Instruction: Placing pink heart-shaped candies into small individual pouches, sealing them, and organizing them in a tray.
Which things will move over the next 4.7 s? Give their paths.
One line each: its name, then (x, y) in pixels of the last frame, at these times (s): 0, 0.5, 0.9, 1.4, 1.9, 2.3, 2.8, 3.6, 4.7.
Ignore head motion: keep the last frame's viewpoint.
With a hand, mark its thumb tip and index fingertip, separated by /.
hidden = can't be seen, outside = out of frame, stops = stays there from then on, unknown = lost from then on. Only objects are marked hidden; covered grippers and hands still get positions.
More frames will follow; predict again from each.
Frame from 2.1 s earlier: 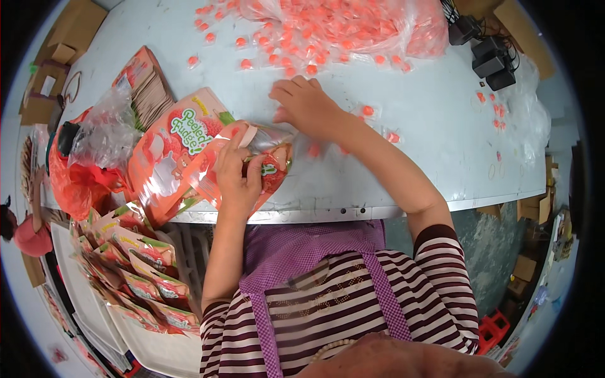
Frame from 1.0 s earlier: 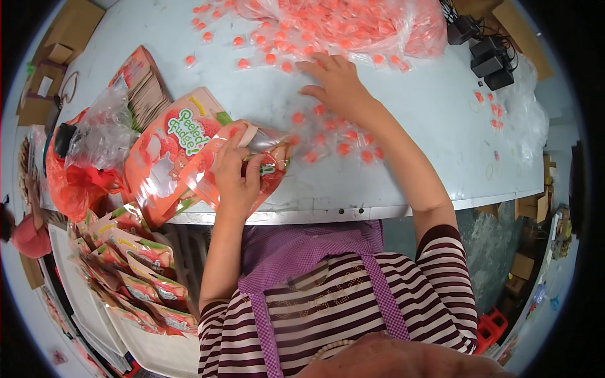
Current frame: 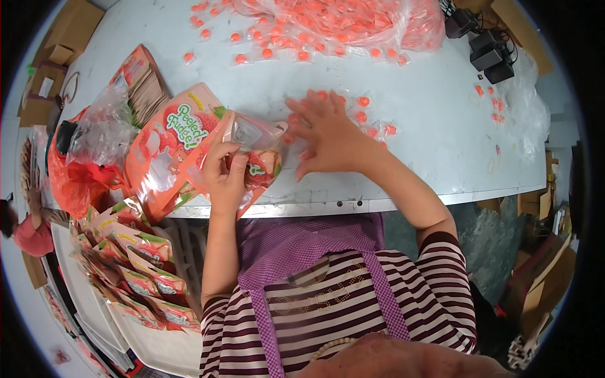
pink printed candy pouch: (236, 163) (242, 161) (257, 155) (270, 162) (278, 168) (282, 174) (283, 164) (288, 164) (283, 158)
handful of wrapped pink candies: (307, 134) (317, 143) (356, 107) (329, 129) hidden hidden hidden hidden hidden
handful of wrapped pink candies: (369, 119) (369, 119) (369, 119) (369, 119) (369, 119) (369, 119) (359, 111) (348, 141) (340, 128)
left hand: (246, 156)/(239, 148) (255, 155)/(253, 149) (291, 153)/(294, 141) (299, 142)/(297, 134) (301, 149)/(302, 141) (288, 157)/(287, 151) (269, 153)/(267, 147) (317, 156)/(321, 148) (311, 144)/(315, 137)
right hand: (298, 171)/(287, 123) (302, 146)/(309, 133) (352, 70)/(347, 80) (323, 117)/(315, 114) (318, 161)/(311, 151) (303, 207)/(293, 172) (341, 144)/(344, 103) (334, 142)/(342, 137) (364, 83)/(327, 84)

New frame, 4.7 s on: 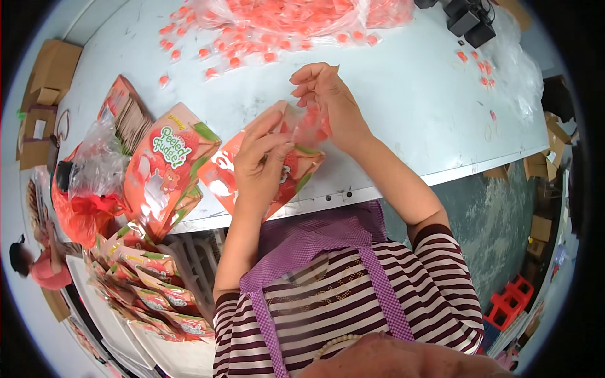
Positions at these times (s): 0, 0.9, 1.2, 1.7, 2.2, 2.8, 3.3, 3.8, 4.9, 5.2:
pink printed candy pouch: (262, 163) (260, 169) (266, 172) (257, 161) (254, 175) (223, 194) (227, 189) (221, 200) (244, 183) (242, 174)
handful of wrapped pink candies: (312, 123) (291, 138) (275, 141) (276, 134) hidden hidden hidden hidden hidden hidden
single wrapped pink candy: hidden hidden hidden (224, 107) (224, 107) (224, 107) (245, 91) hidden hidden hidden
left hand: (288, 144)/(289, 137) (287, 153)/(287, 150) (272, 159)/(269, 155) (253, 154)/(244, 149) (273, 176)/(273, 175) (205, 203)/(200, 195) (210, 190)/(202, 181) (222, 195)/(216, 191) (202, 196)/(194, 193) (223, 201)/(206, 184)
right hand: (324, 74)/(292, 82) (270, 99)/(256, 76) (274, 93)/(245, 77) (309, 98)/(274, 61) (293, 225)/(279, 192) (256, 114)/(246, 101) (261, 99)/(257, 96) (276, 217)/(265, 197) (295, 142)/(301, 142) (287, 151)/(297, 139)

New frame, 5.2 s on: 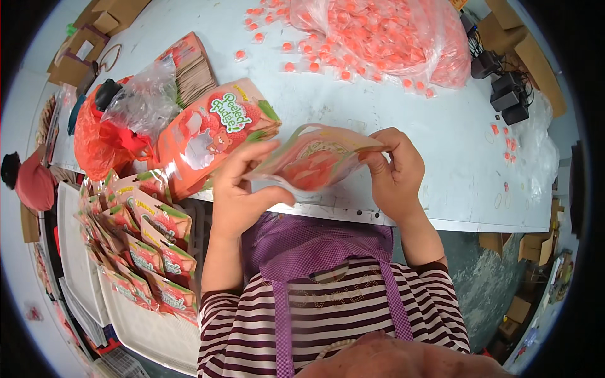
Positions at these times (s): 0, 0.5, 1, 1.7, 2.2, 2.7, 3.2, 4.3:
pink printed candy pouch: (314, 159) (324, 178) (317, 188) (310, 205) (303, 211) (221, 240) (112, 285) hidden
pink printed candy pouch: (214, 130) (214, 130) (214, 130) (214, 130) (214, 130) (214, 130) (214, 130) (288, 134)
left hand: (284, 177)/(274, 156) (300, 195)/(292, 184) (316, 215)/(313, 201) (321, 226)/(318, 214) (303, 236)/(298, 225) (198, 255)/(202, 234) (112, 288)/(103, 286) (279, 186)/(267, 155)
right hand: (361, 153)/(367, 148) (356, 180)/(357, 152) (359, 186)/(356, 184) (346, 203)/(344, 202) (352, 204)/(342, 198) (335, 216)/(331, 165) (284, 133)/(279, 108) (326, 112)/(331, 107)

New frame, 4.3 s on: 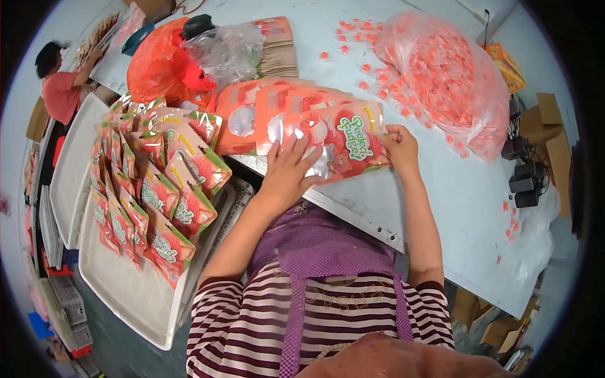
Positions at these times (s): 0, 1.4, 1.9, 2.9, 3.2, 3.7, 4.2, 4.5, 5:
pink printed candy pouch: (336, 142) (326, 137) (316, 137) (332, 149) (323, 148) (325, 151) (319, 148) stops
left hand: (318, 181)/(319, 149) (356, 193)/(347, 171) (342, 176)/(338, 177) (344, 182)/(345, 170) (343, 172)/(344, 162) (344, 174)/(345, 165) (343, 172)/(344, 164) stops
right hand: (378, 136)/(383, 134) (358, 169)/(370, 176) (352, 174)/(364, 178) (386, 170)/(397, 163) (439, 83)/(457, 80) (430, 103)/(431, 95) (443, 175)/(446, 169) (426, 206)/(439, 201) (420, 213)/(435, 201)

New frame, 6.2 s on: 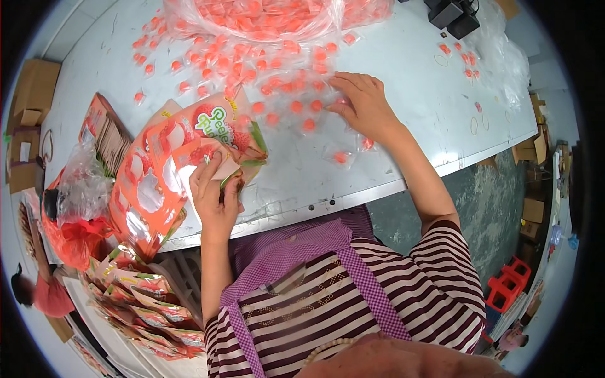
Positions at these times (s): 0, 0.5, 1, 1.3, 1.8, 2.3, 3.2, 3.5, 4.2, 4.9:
pink printed candy pouch: (206, 170) (205, 170) (206, 170) (205, 170) (205, 168) (206, 169) (207, 169) (208, 169) (208, 170) (222, 169)
left hand: (235, 180)/(229, 176) (237, 180)/(230, 176) (238, 181)/(233, 172) (238, 180)/(232, 172) (239, 181)/(231, 171) (238, 181)/(232, 174) (238, 181)/(230, 179) (238, 181)/(231, 176) (238, 181)/(230, 176) (248, 188)/(243, 179)
right hand: (333, 107)/(333, 82) (353, 125)/(354, 105) (330, 151)/(329, 134) (298, 147)/(290, 119) (325, 158)/(311, 139) (322, 98)/(321, 78) (352, 96)/(344, 72) (325, 79)/(320, 63) (325, 79)/(323, 60) (336, 170)/(321, 119)

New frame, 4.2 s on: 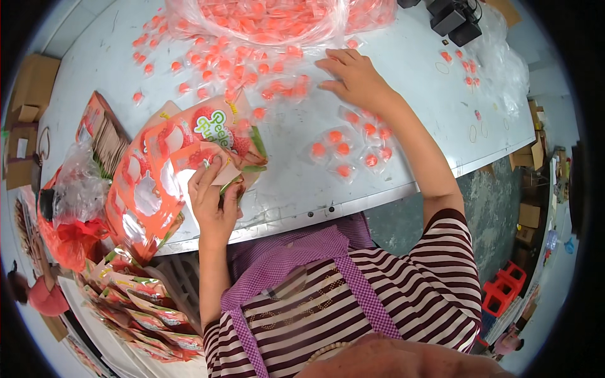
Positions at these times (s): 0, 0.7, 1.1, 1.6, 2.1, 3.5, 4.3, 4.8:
pink printed candy pouch: (206, 174) (221, 174) (243, 172) (254, 167) (270, 159) (278, 172) (311, 182) (317, 175)
handful of wrapped pink candies: (335, 149) (332, 140) (332, 138) (354, 125) (340, 130) hidden hidden hidden
handful of wrapped pink candies: (376, 138) (376, 138) (376, 138) (376, 138) (376, 138) (376, 138) (376, 138) (373, 124)
left hand: (236, 186)/(229, 180) (247, 193)/(242, 184) (269, 195)/(269, 186) (288, 186)/(289, 170) (304, 175)/(303, 160) (302, 175)/(302, 176) (307, 192)/(304, 188) (305, 200)/(312, 193)
right hand: (326, 85)/(325, 65) (335, 176)/(322, 125) (325, 159)/(323, 139) (342, 119)/(352, 123) (352, 104)/(341, 118) (315, 212)/(315, 169) (320, 219)/(327, 205) (360, 156)/(368, 112)

